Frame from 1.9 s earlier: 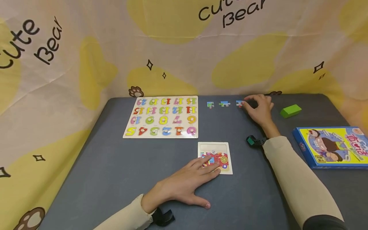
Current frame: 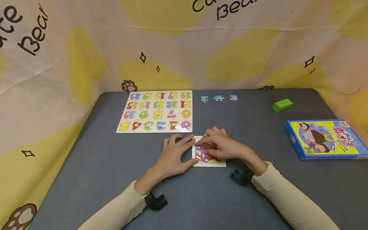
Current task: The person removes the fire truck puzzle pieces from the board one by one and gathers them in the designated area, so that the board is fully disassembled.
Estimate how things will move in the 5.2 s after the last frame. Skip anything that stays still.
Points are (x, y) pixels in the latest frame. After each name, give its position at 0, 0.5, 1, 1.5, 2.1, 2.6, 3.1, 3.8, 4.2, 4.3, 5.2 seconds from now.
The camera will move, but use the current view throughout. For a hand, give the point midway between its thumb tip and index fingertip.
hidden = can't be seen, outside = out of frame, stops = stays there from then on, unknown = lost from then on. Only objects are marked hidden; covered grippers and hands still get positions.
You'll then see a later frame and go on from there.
pink and red puzzle piece with truck windshield: (200, 151) (199, 151) (199, 150) (200, 150) (200, 150) (203, 144) (207, 133) (209, 114) (208, 112) stops
right hand: (198, 150) (198, 150) (198, 150) (197, 150) (197, 150) (200, 145) (204, 134) (206, 114) (206, 111) stops

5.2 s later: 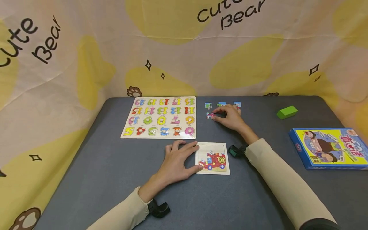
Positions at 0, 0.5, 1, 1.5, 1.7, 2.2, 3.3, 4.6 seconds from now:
right hand: (211, 115) (211, 114) (210, 113) (211, 112) (216, 112) (215, 125) (210, 155) (210, 156)

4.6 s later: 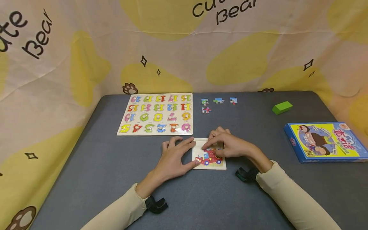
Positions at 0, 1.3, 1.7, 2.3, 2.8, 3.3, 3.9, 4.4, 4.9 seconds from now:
red and blue puzzle piece with truck cab: (208, 153) (208, 154) (208, 153) (211, 146) (216, 138) (220, 126) (220, 114) stops
right hand: (206, 152) (205, 154) (205, 153) (208, 145) (213, 137) (218, 125) (218, 114) (220, 112) (222, 112)

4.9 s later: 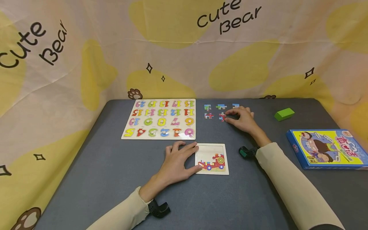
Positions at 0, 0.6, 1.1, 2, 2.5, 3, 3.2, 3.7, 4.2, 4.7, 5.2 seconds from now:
right hand: (224, 117) (224, 115) (223, 114) (224, 114) (225, 115) (214, 154) (215, 158) stops

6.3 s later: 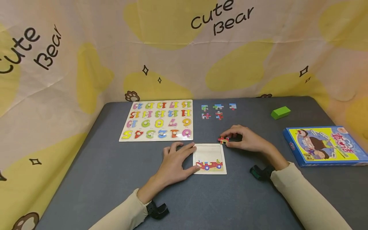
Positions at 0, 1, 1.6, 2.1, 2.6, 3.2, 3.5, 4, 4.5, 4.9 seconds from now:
red puzzle piece with yellow hose reel: (224, 140) (233, 119) (234, 116) stops
right hand: (222, 141) (231, 120) (232, 116) stops

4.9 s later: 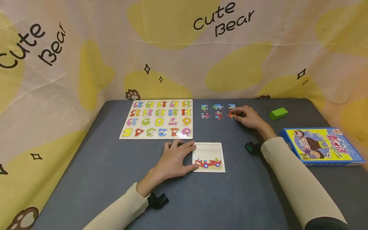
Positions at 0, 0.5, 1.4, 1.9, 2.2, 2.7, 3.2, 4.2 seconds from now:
right hand: (231, 114) (230, 114) (203, 152) (200, 162) (200, 162) (200, 162) (200, 162) (199, 165)

